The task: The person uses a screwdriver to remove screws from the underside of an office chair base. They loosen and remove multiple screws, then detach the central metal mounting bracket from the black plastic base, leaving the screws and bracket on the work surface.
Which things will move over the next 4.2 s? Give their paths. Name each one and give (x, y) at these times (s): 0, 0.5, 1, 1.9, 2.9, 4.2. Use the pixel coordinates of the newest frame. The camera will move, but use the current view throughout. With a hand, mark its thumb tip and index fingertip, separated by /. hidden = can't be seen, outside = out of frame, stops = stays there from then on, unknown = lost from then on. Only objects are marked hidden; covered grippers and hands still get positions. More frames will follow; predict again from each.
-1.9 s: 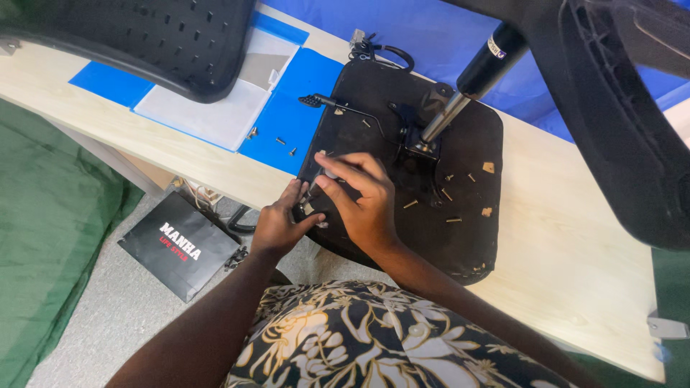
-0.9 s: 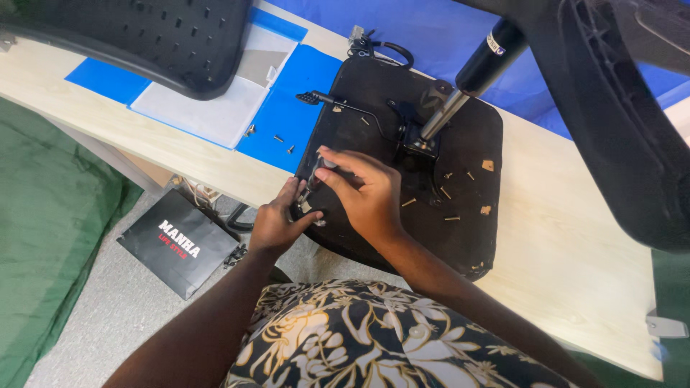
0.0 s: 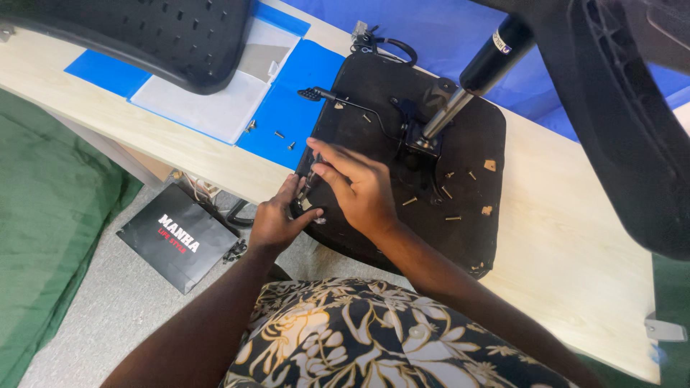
dark-handled screwdriver: (313, 178) (323, 170) (432, 177) (438, 164) (503, 157) (556, 230)
metal mounting bracket with gas cylinder and chair legs: (443, 117) (443, 117) (442, 119) (431, 129) (491, 133) (542, 209)
left hand: (320, 213)/(294, 174) (305, 203)/(298, 176) (302, 200)/(300, 176) (294, 207)/(291, 184) (285, 190)/(275, 170) (358, 202)/(361, 192)
right hand: (318, 167)/(313, 140) (327, 164)/(330, 134) (441, 112)/(470, 114) (444, 108)/(455, 102) (509, 101)/(526, 89) (564, 193)/(580, 186)

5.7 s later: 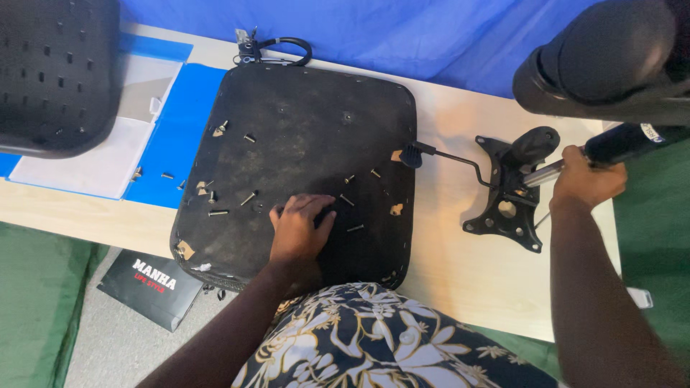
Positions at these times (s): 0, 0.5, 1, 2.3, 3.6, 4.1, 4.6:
dark-handled screwdriver: (548, 212) (546, 226) hidden hidden (365, 223) (332, 172) (301, 183)
metal mounting bracket with gas cylinder and chair legs: (539, 176) (543, 184) (554, 185) stops
left hand: (332, 215)/(331, 201) (413, 216)/(398, 169) (426, 186)/(410, 165) (369, 240)/(352, 200) (280, 197)/(282, 197) (285, 199)/(285, 198) (285, 201)/(284, 198)
right hand: (569, 150)/(588, 147) (571, 157)/(594, 156) (523, 192)/(538, 193) (417, 215)/(438, 199) (328, 199)/(338, 190) (337, 159)/(337, 133) (306, 173)/(307, 159)

